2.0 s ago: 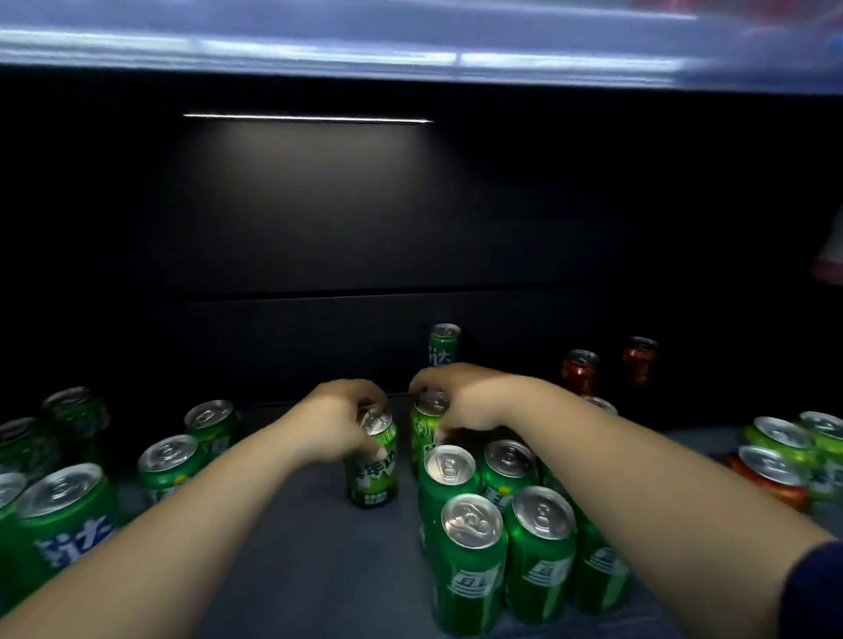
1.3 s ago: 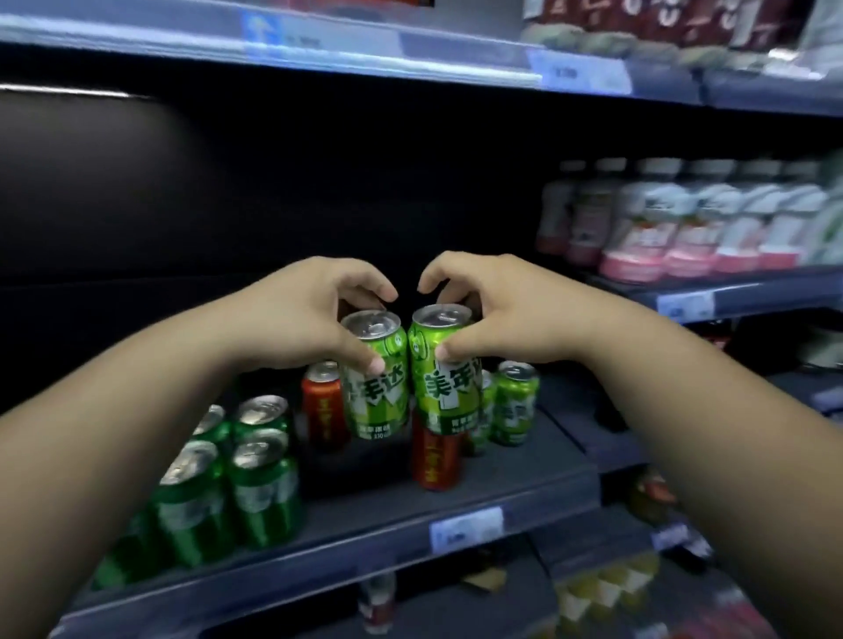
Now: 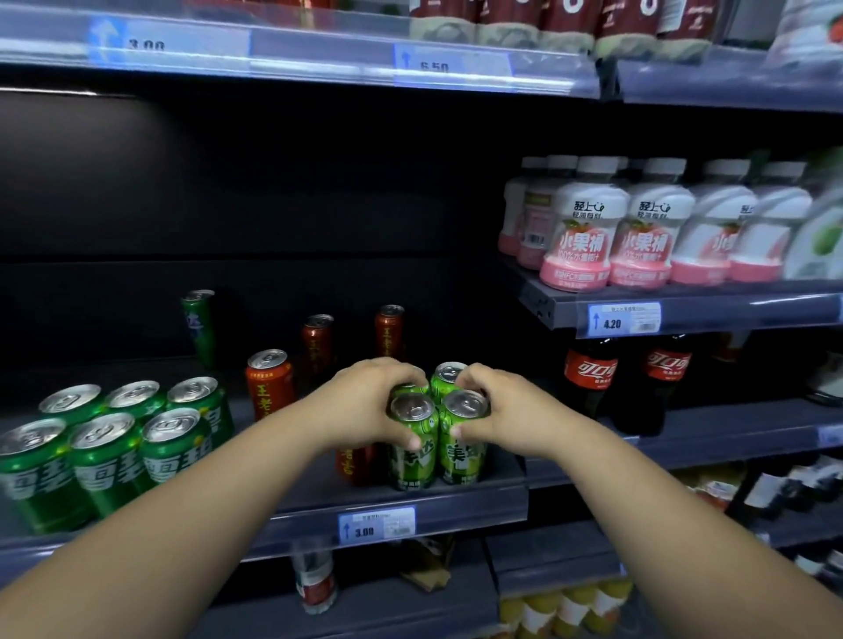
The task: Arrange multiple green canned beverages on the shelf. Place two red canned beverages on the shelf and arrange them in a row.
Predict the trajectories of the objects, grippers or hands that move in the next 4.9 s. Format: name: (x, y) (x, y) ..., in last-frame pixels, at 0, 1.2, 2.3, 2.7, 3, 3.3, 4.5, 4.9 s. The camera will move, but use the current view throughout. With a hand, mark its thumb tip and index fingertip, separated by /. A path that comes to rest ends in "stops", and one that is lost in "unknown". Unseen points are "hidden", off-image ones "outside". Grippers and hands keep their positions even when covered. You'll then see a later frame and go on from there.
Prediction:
lime green Mirinda can: (412, 443) (413, 443) (391, 445) stops
lime green Mirinda can: (464, 437) (462, 437) (407, 425) (382, 419) stops
red Wanglaoji can: (271, 385) (271, 385) (271, 391) (281, 395) (284, 395) (275, 344) outside outside
red Wanglaoji can: (356, 461) (356, 461) (355, 438) (310, 414) (311, 395) (319, 345) outside outside
left hand: (422, 445)/(427, 385) (412, 465)/(418, 361) (256, 403)/(278, 347) (262, 397)/(293, 347) (264, 393)/(296, 349) (251, 339)/(274, 285) outside outside
right hand: (450, 432)/(455, 387) (424, 405)/(433, 359) (340, 450)/(336, 384) (295, 414)/(296, 354) (292, 398)/(298, 335) (294, 348)/(295, 274) outside outside

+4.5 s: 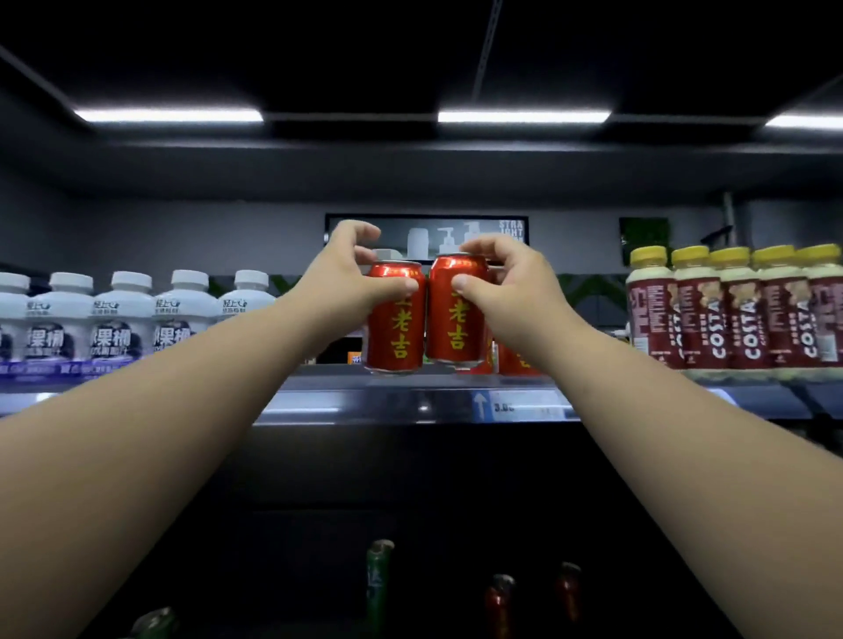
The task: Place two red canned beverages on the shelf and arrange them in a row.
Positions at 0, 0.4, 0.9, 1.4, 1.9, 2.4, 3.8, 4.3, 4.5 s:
red Wanglaoji can: (395, 316) (368, 336) (374, 336) (386, 335) (386, 336) (385, 335) (388, 351) stops
red Wanglaoji can: (458, 310) (422, 336) (432, 337) stops
red Wanglaoji can: (516, 356) (516, 356) (503, 329) (485, 332) stops
left hand: (418, 275)/(384, 227) (385, 320)/(359, 300) (397, 344)/(362, 303) (403, 347)/(364, 285) (431, 362)/(364, 284) (423, 362)/(362, 285) outside/(442, 584) (492, 636)/(493, 593) (509, 625)/(513, 596)
right hand: (457, 274)/(460, 244) (418, 311)/(434, 282) (466, 329)/(485, 286) (465, 336)/(505, 292) (458, 348)/(510, 287) (458, 347)/(510, 288) outside/(512, 612) outside/(569, 609) (579, 625)/(572, 594)

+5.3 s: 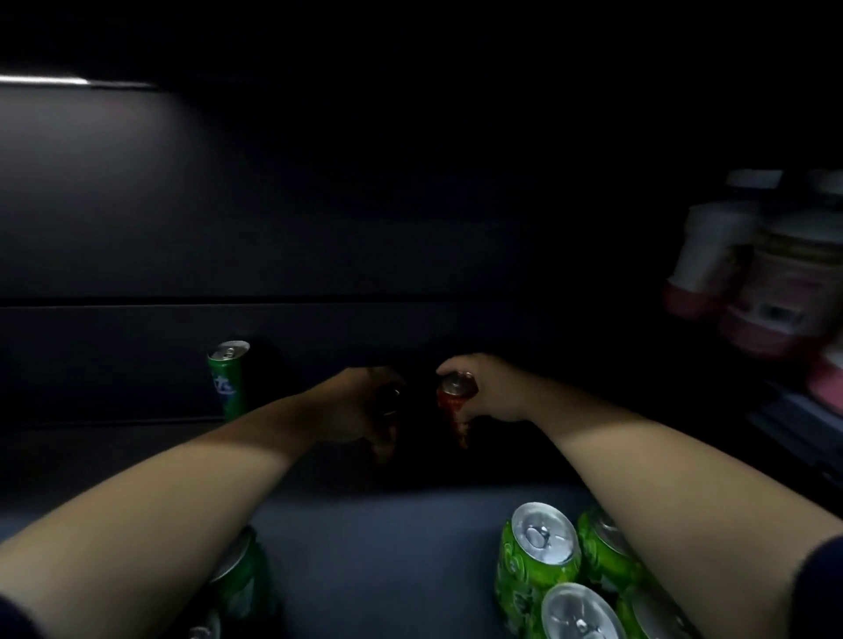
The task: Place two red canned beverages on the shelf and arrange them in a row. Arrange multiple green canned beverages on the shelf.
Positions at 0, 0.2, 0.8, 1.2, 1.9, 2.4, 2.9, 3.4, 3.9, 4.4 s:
red Wanglaoji can: (386, 422) (370, 437) (93, 537) hidden hidden outside outside outside hidden hidden
red Wanglaoji can: (457, 408) (443, 415) (317, 492) hidden outside outside outside outside outside outside
left hand: (380, 449)/(401, 399) (365, 454)/(390, 392) (112, 527)/(150, 320) unknown
right hand: (466, 421)/(444, 374) (447, 423)/(431, 371) (298, 462)/(279, 209) unknown

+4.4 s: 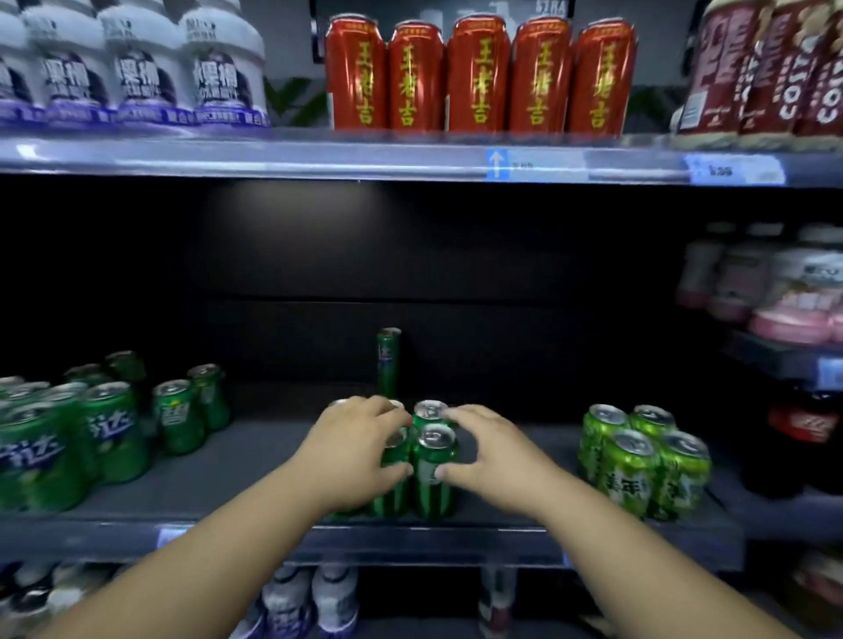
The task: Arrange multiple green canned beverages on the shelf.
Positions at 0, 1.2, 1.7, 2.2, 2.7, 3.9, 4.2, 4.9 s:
green Sprite can: (178, 416) (178, 416) (178, 416) (169, 412) (221, 421) (283, 467) stops
green Sprite can: (209, 397) (209, 397) (209, 397) (210, 393) (286, 416) (305, 415) (305, 414) (295, 416)
left hand: (413, 471)/(414, 423) (195, 470)/(193, 430) (167, 372)/(180, 343) (169, 406)/(184, 384) (224, 415)/(233, 392) (293, 460)/(295, 429) (286, 460)/(293, 428) (143, 391)/(149, 366)
right hand: (433, 470)/(434, 410) (250, 456)/(251, 412) (209, 380)/(217, 348) (188, 389)/(187, 374) (278, 411)/(264, 379) (311, 450)/(304, 406) (309, 455)/(303, 409) (238, 408)/(236, 376)

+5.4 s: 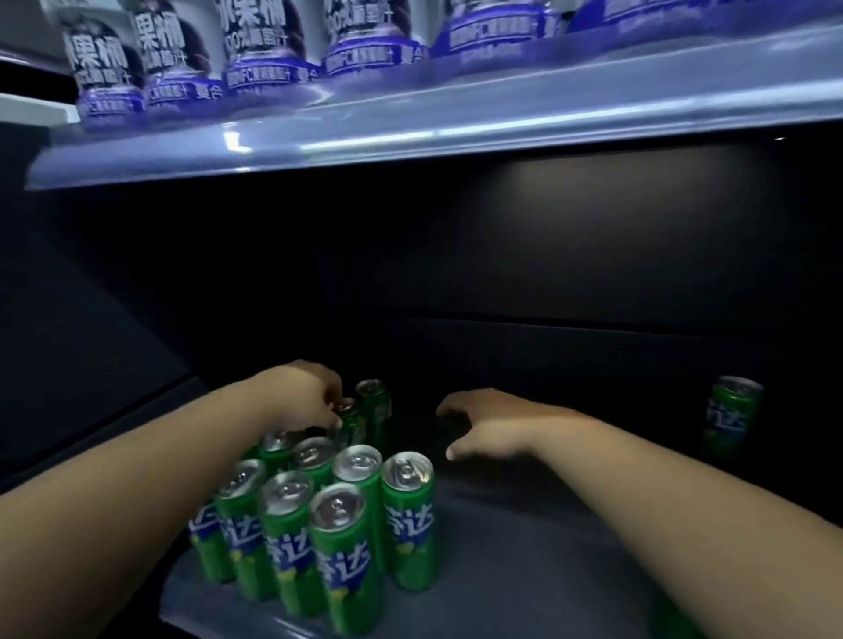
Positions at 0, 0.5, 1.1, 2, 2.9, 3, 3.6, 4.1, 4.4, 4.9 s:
green Sprite can: (348, 423) (351, 428) (452, 395) outside outside outside outside outside outside outside
green Sprite can: (374, 408) (372, 414) (497, 394) outside outside outside outside outside outside outside
left hand: (342, 425)/(334, 406) (354, 435)/(355, 408) (462, 404)/(469, 361) outside outside outside outside outside outside outside
right hand: (443, 451)/(435, 407) (374, 406)/(361, 369) (512, 409)/(492, 366) outside outside outside outside outside outside outside

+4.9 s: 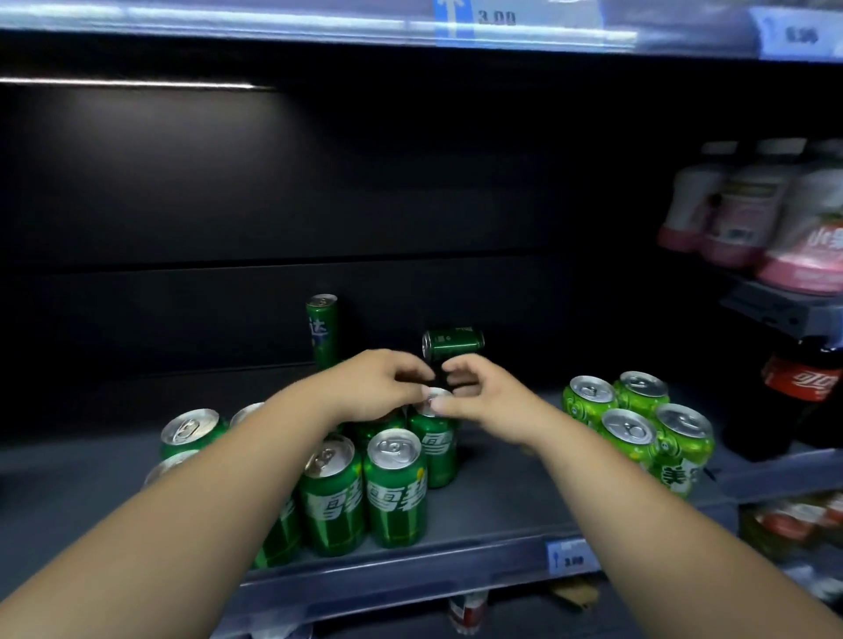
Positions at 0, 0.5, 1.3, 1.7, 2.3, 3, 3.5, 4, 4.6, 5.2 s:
green Sprite can: (435, 439) (435, 432) (437, 430) (437, 434) (437, 438) (435, 416) (435, 409) (435, 409) hidden hidden
green Sprite can: (453, 344) (452, 339) (454, 348) (494, 338) (497, 464) (463, 478) (456, 480) (456, 480) hidden hidden
tall green Fanta can: (323, 331) (323, 331) (323, 331) (323, 331) (323, 331) (323, 331) (323, 331) (323, 331) (316, 335) outside
left hand: (430, 394)/(434, 382) (440, 409)/(448, 385) (439, 410)/(444, 386) (437, 400)/(435, 386) (436, 406)/(436, 397) (437, 415)/(445, 386) (426, 412)/(431, 379) (281, 418)/(285, 399) (214, 378)/(220, 370) outside
right hand: (427, 416)/(439, 375) (445, 353)/(460, 344) (428, 358)/(490, 332) (464, 386)/(538, 306) (520, 506)/(507, 434) (473, 481)/(470, 432) (472, 449)/(468, 396) (333, 340)/(340, 314) (311, 319)/(316, 303) (22, 411)/outside

